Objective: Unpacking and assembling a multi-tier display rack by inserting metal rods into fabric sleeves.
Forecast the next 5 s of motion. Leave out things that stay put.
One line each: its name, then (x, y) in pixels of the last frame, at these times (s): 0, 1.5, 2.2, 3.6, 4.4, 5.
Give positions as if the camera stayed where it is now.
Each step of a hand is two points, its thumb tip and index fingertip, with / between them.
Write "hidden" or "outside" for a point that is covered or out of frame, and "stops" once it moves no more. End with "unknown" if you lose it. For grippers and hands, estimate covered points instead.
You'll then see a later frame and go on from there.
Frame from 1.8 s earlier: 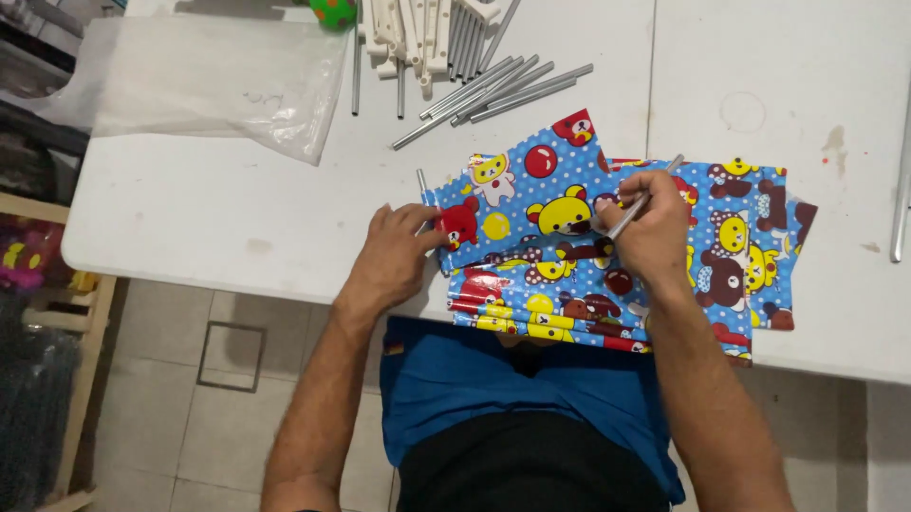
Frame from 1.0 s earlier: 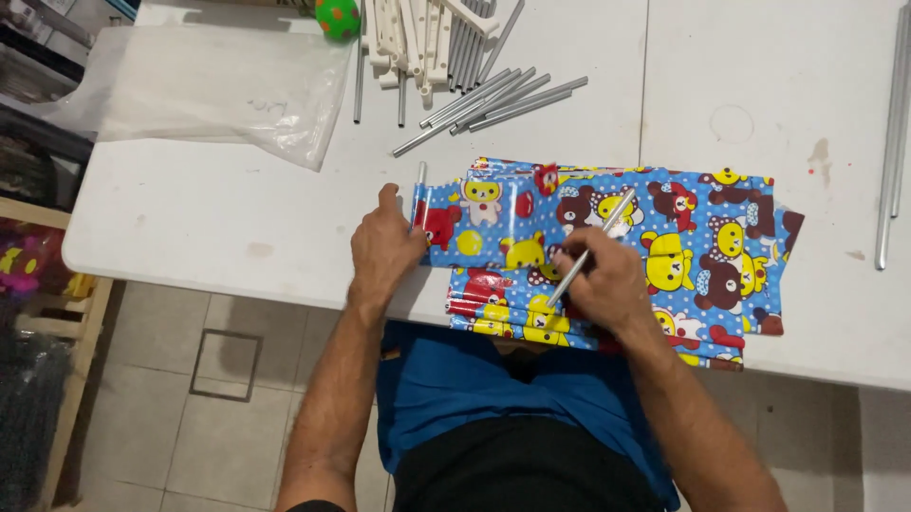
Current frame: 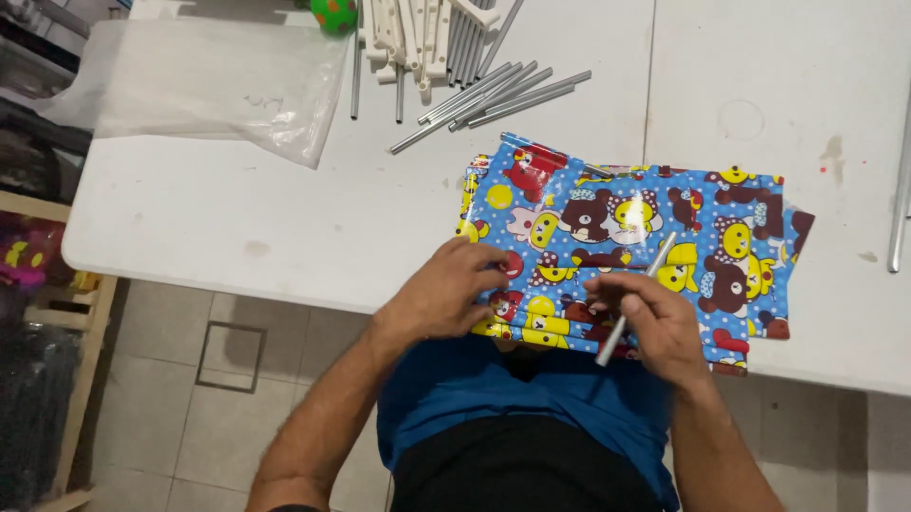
small blue bear-print fabric sleeve: (515, 216) (519, 209) (518, 202) (568, 184) (315, 214) (247, 213)
short metal rod: (636, 299) (571, 284) (560, 276) (517, 115) (222, 194) (207, 206)
left hand: (495, 309)/(506, 288) (508, 270)/(516, 259) (535, 275)/(540, 265) (519, 145)/(527, 130) (221, 199)/(224, 181) (301, 197)/(291, 172)
right hand: (620, 301)/(598, 270) (577, 295)/(565, 275) (592, 291)/(568, 274) (595, 205)/(620, 170) (348, 229)/(361, 202) (398, 255)/(394, 224)

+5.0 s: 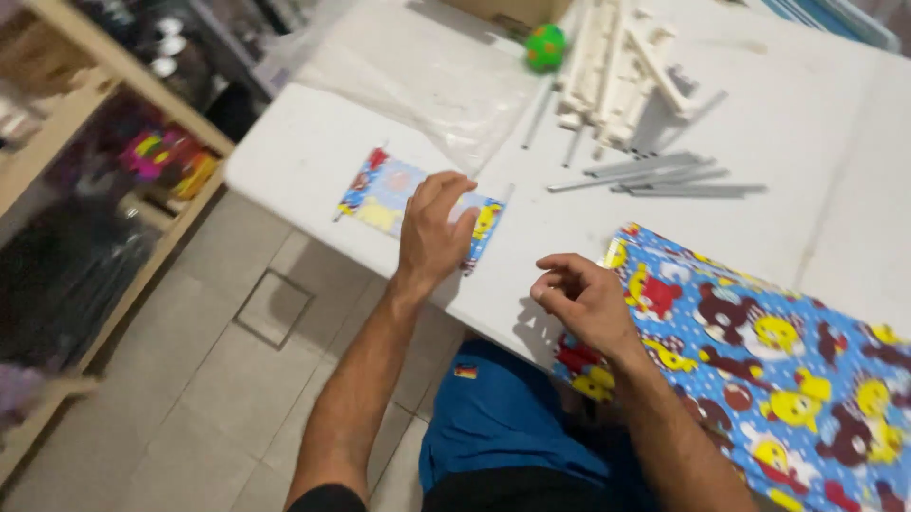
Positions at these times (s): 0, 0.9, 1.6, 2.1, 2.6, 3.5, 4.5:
small blue bear-print fabric sleeve: (406, 202) (426, 211) stops
small blue bear-print fabric sleeve: (719, 313) (719, 313) (732, 314) (716, 317) (715, 314) (698, 354) (694, 361)
short metal rod: (683, 192) (720, 200) (835, 429) (839, 428) (832, 430) (800, 398) (839, 370)
left hand: (470, 209)/(473, 185) (678, 230)/(682, 221) (728, 361)/(733, 336) (786, 386)/(780, 369) (784, 360)/(783, 356) (697, 289)/(696, 262) (703, 302)/(703, 265)
right hand: (539, 294)/(543, 264) (741, 381)/(758, 359) outside/(860, 427) outside/(862, 426) outside/(856, 428) (840, 404)/(774, 370) (872, 384)/(856, 363)

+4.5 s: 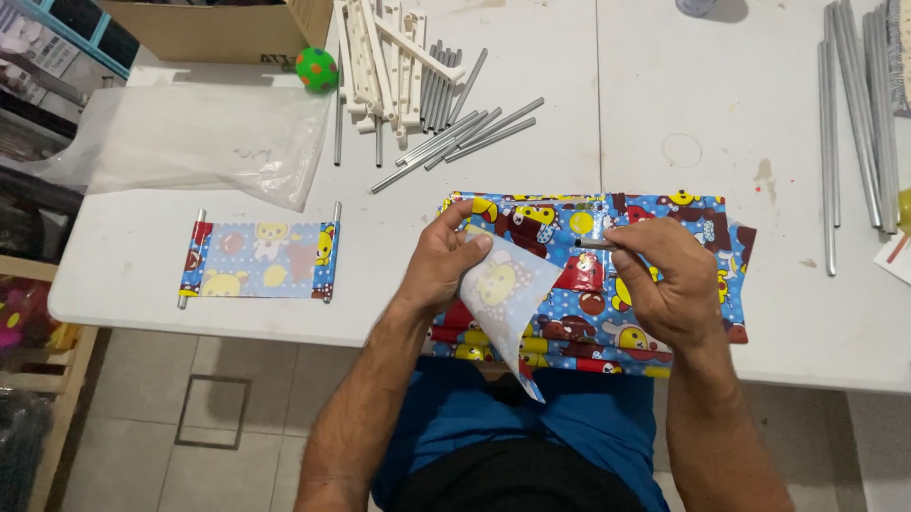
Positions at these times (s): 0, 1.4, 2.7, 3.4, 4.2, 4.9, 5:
small blue bear-print fabric sleeve: (508, 292) (506, 293) (508, 307) (530, 315) (530, 320) (548, 306) (543, 306)
short metal rod: (612, 246) (600, 248) (589, 249) (571, 256) (594, 260) (551, 249) (547, 250)
left hand: (490, 239)/(489, 205) (491, 241)/(491, 209) (492, 247)/(477, 232) (521, 273)/(516, 263) (541, 273)/(531, 263) (556, 257)/(555, 252) (557, 256)/(556, 251)
right hand: (623, 249)/(607, 237) (615, 250)/(604, 239) (597, 263)/(609, 247) (589, 260)/(593, 257) (612, 273)/(625, 238) (576, 263)/(571, 183) (558, 266)/(575, 179)

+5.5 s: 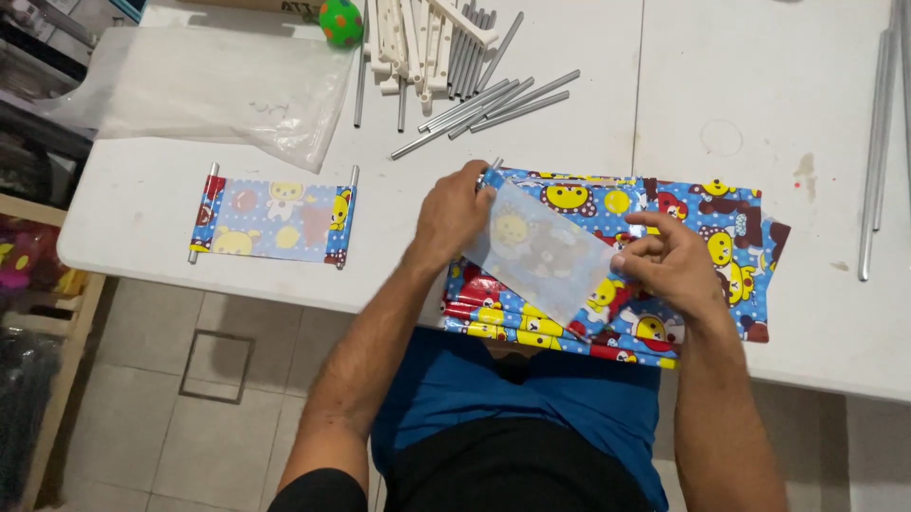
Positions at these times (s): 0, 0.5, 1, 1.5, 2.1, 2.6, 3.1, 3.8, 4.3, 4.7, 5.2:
small blue bear-print fabric sleeve: (541, 256) (540, 246) (540, 246) (525, 230) (519, 221) (508, 217) (505, 213) (506, 213) (507, 213) (505, 214) (499, 226)
short metal rod: (518, 112) (529, 113) (536, 105) (695, 258) (677, 265) (633, 261) (629, 266) (630, 265) (629, 270) (624, 265) (633, 264)
left hand: (491, 193)/(489, 173) (492, 134)/(490, 134) (496, 137)/(488, 137) (615, 291)/(602, 246) (544, 299)/(545, 263) (535, 310)/(537, 277) (532, 310)/(536, 279) (533, 309)/(535, 279) (534, 308)/(534, 278) (539, 308)/(540, 280) (562, 304)/(554, 295)
right hand: (613, 270)/(624, 221) (616, 262)/(627, 238) (626, 252)/(632, 236) (701, 242)/(686, 251) (710, 255)/(676, 262) (661, 253)/(632, 259) (656, 256)/(626, 263) (656, 257)/(626, 262) (652, 257)/(625, 266) (628, 251)/(612, 263) (620, 251)/(616, 265)

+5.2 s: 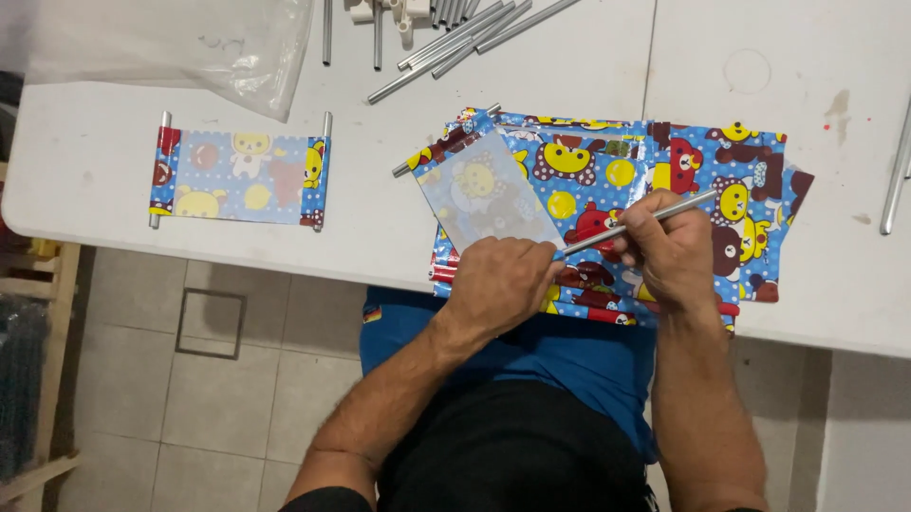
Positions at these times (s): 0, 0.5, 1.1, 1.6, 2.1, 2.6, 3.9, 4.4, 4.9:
small blue bear-print fabric sleeve: (484, 195) (495, 199) (539, 211) (501, 204) (259, 202) (203, 163) (233, 156) stops
small blue bear-print fabric sleeve: (584, 182) (584, 182) (584, 182) (584, 182) (584, 182) (584, 182) (584, 182) (584, 182) (550, 187)
short metal rod: (447, 141) (447, 141) (442, 160) (446, 164) (196, 170) (113, 161) (159, 150) stops
short metal rod: (639, 222) (611, 222) (605, 239) (577, 237) (401, 185) (308, 166) stops
short metal rod: (421, 70) (421, 70) (421, 70) (421, 70) (421, 70) (421, 70) (805, 375) (752, 293) (640, 257)
left hand: (559, 269)/(551, 258) (592, 254)/(574, 253) (510, 170)/(500, 144) (457, 195)/(442, 178) (207, 187)/(201, 161) (196, 150)/(177, 129) (593, 263)/(602, 212) (599, 265)/(602, 218) (595, 238)/(596, 232)
right hand: (625, 208)/(620, 224) (636, 217)/(643, 190) (595, 253)/(641, 193) (574, 218)/(571, 204) (384, 209)/(379, 187) (332, 234)/(325, 196) (790, 334)/(755, 282) (731, 272)/(721, 261) (639, 249)/(646, 217)

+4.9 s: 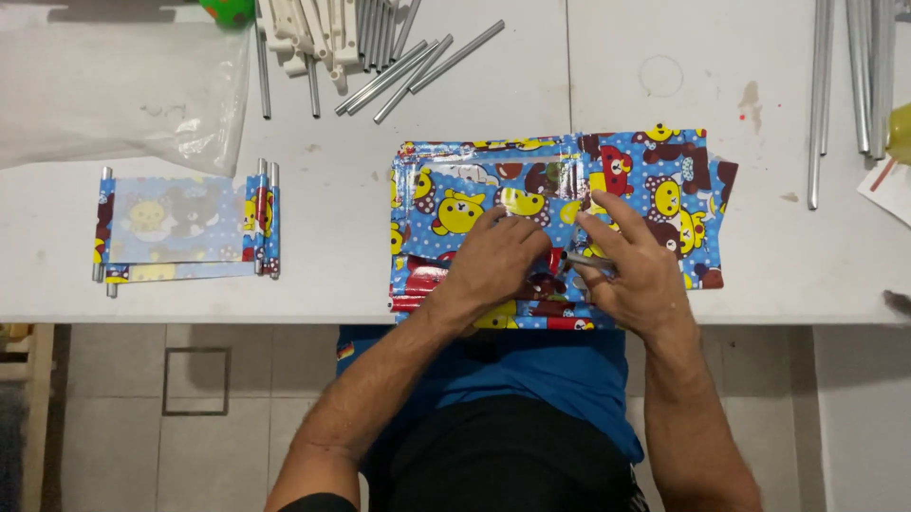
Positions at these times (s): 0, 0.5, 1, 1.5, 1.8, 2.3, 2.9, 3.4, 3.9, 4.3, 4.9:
small blue bear-print fabric sleeve: (491, 210) (522, 269) (504, 303) (503, 319) (505, 301) (502, 297) (497, 296) (501, 304) (517, 299) (496, 303) (492, 294)
short metal rod: (595, 263) (637, 239) (593, 252) (580, 237) (581, 238) (584, 239) (590, 232) (596, 227) (599, 227) (641, 218) (607, 223)
left hand: (542, 253)/(544, 246) (526, 222)/(532, 219) (545, 231)/(569, 211) (505, 212)/(542, 212) (504, 216)/(538, 218) (507, 220)/(534, 231) (522, 224)/(533, 236) (537, 227)/(541, 224) (531, 230)/(542, 209) (528, 234)/(543, 224) (506, 223)/(533, 215)
right hand: (581, 258)/(580, 228) (578, 271)/(590, 239) (555, 261)/(579, 281) (581, 243)/(567, 238) (579, 242)/(565, 230) (580, 243)/(564, 230) (591, 237)/(590, 221) (591, 227)/(597, 219) (598, 223)/(601, 223) (588, 219)/(593, 224) (609, 226)/(601, 215)

